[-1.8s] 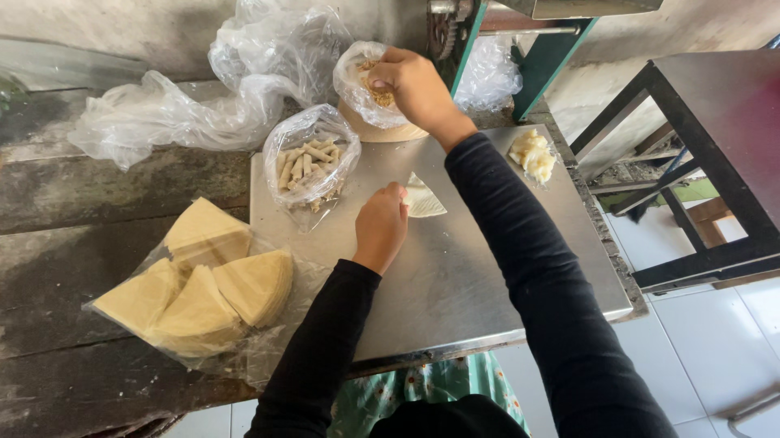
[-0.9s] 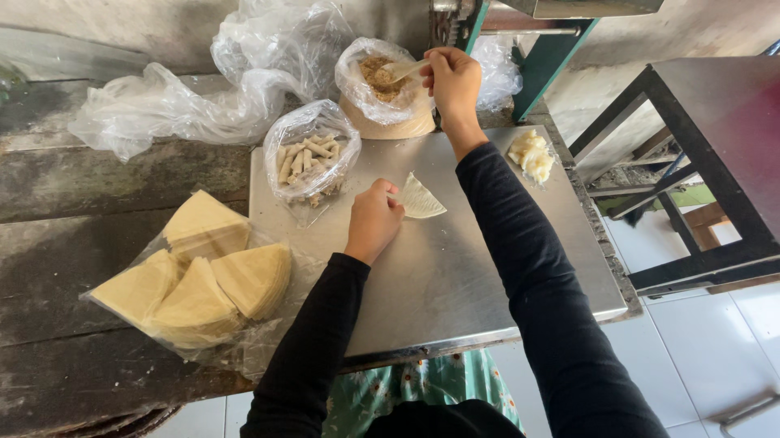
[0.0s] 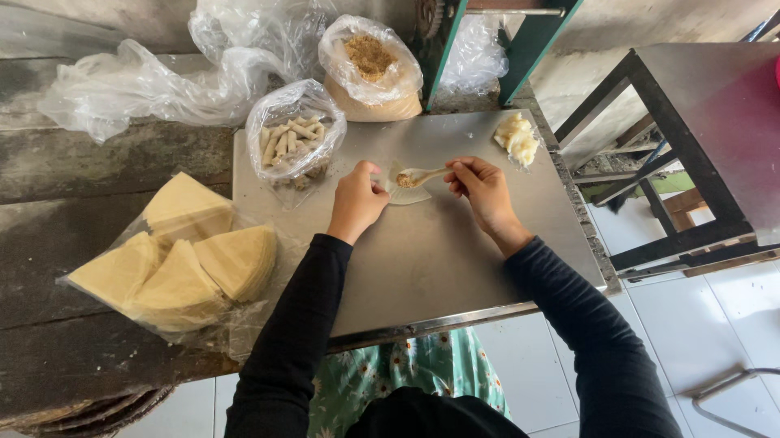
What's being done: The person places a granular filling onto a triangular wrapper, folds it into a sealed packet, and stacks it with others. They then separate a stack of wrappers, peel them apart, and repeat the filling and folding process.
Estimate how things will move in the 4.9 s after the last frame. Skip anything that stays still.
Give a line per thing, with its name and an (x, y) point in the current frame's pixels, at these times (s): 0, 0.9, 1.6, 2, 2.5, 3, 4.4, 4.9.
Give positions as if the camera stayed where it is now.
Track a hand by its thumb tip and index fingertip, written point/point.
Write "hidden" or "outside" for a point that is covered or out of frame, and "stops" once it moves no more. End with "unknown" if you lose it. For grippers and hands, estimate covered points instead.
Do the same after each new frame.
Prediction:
small plastic spoon: (422, 176) (423, 195) (367, 57) stops
left hand: (385, 191)/(376, 171) (379, 183)/(377, 168) (389, 185)/(388, 173) (395, 188)/(390, 176) (392, 189)/(390, 178) (395, 190)/(391, 183) stops
right hand: (458, 164)/(447, 165) (467, 208)/(452, 200) (409, 85)/(436, 38) (423, 197)/(435, 189) (426, 194)/(437, 189) (422, 195)/(435, 190) (431, 197)/(427, 193) (424, 198)/(434, 195)

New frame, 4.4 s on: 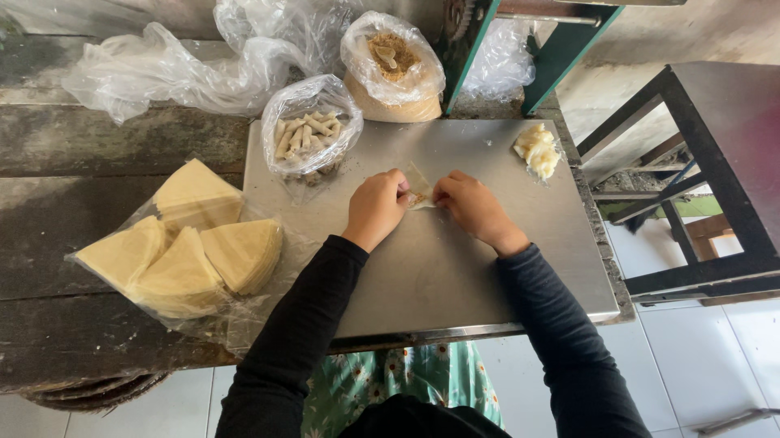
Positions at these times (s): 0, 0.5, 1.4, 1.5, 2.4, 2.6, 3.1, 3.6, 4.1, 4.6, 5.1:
triangular wrapper for a filled roll: (419, 192) (420, 191) (412, 181) (413, 182) (413, 182) (411, 178) (412, 183) (411, 178) (411, 174) (414, 172) (417, 161)
left hand: (407, 197)/(403, 189) (406, 196)/(403, 187) (407, 205)/(402, 196) (407, 194)/(401, 189) (402, 194)/(399, 195) (412, 184)/(400, 186) (410, 189)/(403, 188) (408, 178)/(405, 176) (405, 172)/(400, 171) (406, 185)/(410, 178) (410, 172)/(414, 169)
right hand: (441, 202)/(437, 198) (434, 203)/(444, 201) (413, 206)/(412, 198) (411, 210)/(412, 197) (413, 196)/(422, 191) (416, 184)/(425, 185) (415, 192)/(420, 184) (418, 176)/(424, 175) (417, 173)/(422, 170) (435, 181)/(417, 168) (441, 176)/(423, 157)

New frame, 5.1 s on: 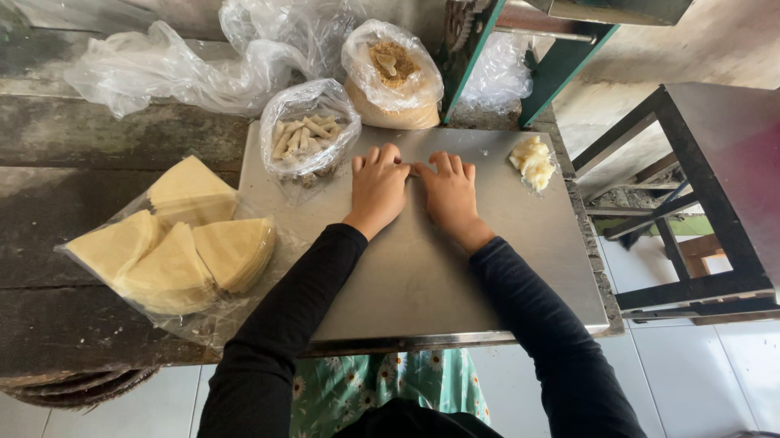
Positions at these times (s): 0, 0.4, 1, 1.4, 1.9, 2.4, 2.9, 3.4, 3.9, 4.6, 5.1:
triangular wrapper for a filled roll: (411, 169) (408, 164) (301, 118) stops
clear plastic bag of wrapper stacks: (179, 243) (179, 243) (179, 243) (179, 243) (183, 257) (171, 255) (173, 248) (164, 252) (178, 243) stops
small stack of triangular wrappers: hidden hidden hidden (232, 250) (232, 250) (227, 245) (228, 244) (265, 243) (427, 143) (510, 113) (425, 173)
left hand: (403, 180)/(408, 177) (407, 168)/(398, 164) (364, 237)/(329, 204) (283, 324)/(266, 315) (228, 312)/(222, 310) (207, 316)/(184, 290) (213, 299)/(180, 261) (258, 264)/(228, 238) (296, 299)/(286, 293) (435, 165)/(445, 159) (391, 170)/(431, 181)
right hand: (433, 185)/(416, 166) (444, 177)/(430, 151) (425, 187)/(422, 166) (349, 292)/(322, 281) (296, 347)/(255, 340) (251, 282)/(228, 274) (249, 223)/(242, 213) (263, 241)/(250, 220) (437, 146)/(446, 122) (505, 122)/(512, 107) (433, 202)/(431, 171)

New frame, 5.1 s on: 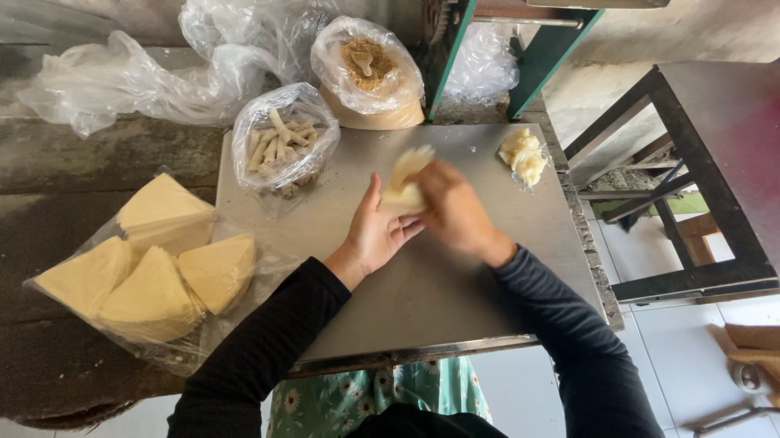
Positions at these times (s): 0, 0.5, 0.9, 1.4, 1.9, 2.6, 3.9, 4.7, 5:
small stack of triangular wrappers: (408, 180) (398, 198) (404, 200) (404, 205) (406, 205) (407, 204) (401, 200) (400, 196) (400, 202)
thin triangular wrapper: hidden hidden hidden (402, 199) (490, 132) (449, 151) stops
left hand: (373, 178)/(417, 186) (366, 179)/(413, 183) (391, 200)/(416, 191) (406, 206)/(414, 198) (399, 199)/(410, 199) (400, 200)/(409, 199) (378, 183)/(412, 188) (410, 218)/(412, 192) (400, 201)/(408, 196)
right hand: (419, 210)/(415, 178) (416, 214)/(413, 202) (421, 214)/(420, 208) (412, 206)/(415, 192) (486, 135)/(480, 128) (458, 171)/(440, 155) (415, 214)/(412, 202) (412, 209)/(411, 201) (412, 191)/(412, 185)

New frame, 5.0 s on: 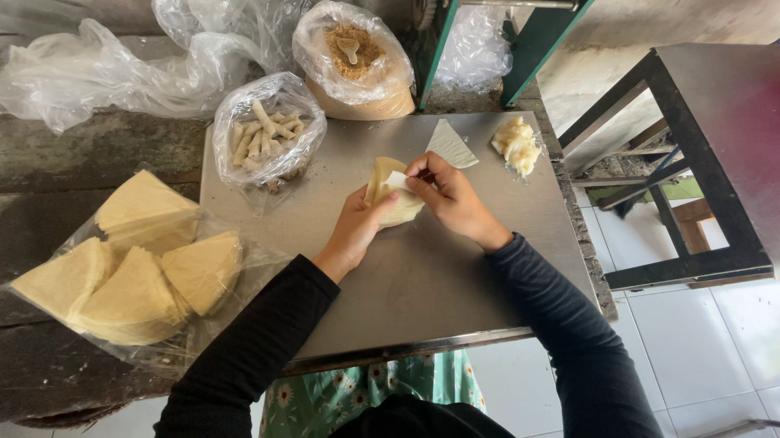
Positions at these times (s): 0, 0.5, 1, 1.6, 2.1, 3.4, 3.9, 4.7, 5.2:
thin triangular wrapper: (399, 183) (429, 159) (440, 148) (441, 143) (452, 148) hidden hidden hidden hidden
left hand: (394, 194)/(402, 188) (385, 190)/(397, 192) (387, 189)/(400, 194) (387, 190)/(399, 192) (365, 175)/(402, 184) (391, 195)/(400, 191) (391, 194)/(400, 192) (391, 195)/(401, 192) (362, 175)/(402, 184)
right hand: (406, 184)/(405, 177) (450, 149)/(441, 142) (450, 160)/(439, 148) (440, 164)/(431, 152) (414, 219)/(410, 207) (463, 157)/(450, 143) (454, 174)/(442, 159) (451, 175)/(443, 160) (410, 219)/(408, 198)

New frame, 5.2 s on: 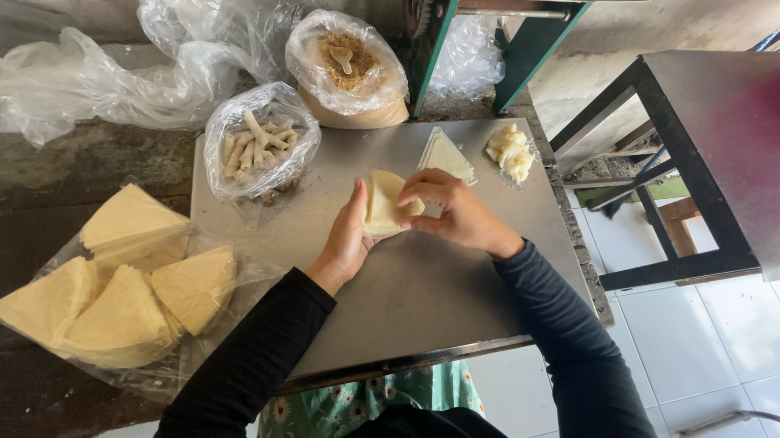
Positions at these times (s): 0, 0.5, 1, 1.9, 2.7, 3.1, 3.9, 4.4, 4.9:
thin triangular wrapper: hidden (394, 201) (488, 136) (443, 159) (447, 160) (447, 160) hidden hidden hidden
thin triangular wrapper: hidden hidden hidden hidden hidden hidden (451, 150) (439, 168) (441, 165)
left hand: (356, 181)/(395, 189) (390, 204)/(399, 202) (385, 201)/(394, 201) (387, 203)/(395, 203) (362, 182)/(399, 191) (363, 183)/(402, 192) (390, 203)/(397, 205) stops
right hand: (405, 225)/(402, 204) (404, 205)/(403, 200) (481, 132)/(474, 120) (446, 186)/(435, 177) (407, 222)/(403, 211) (413, 221)/(409, 216) (469, 137)/(462, 136) (454, 179)/(437, 172) (452, 187)/(434, 183)

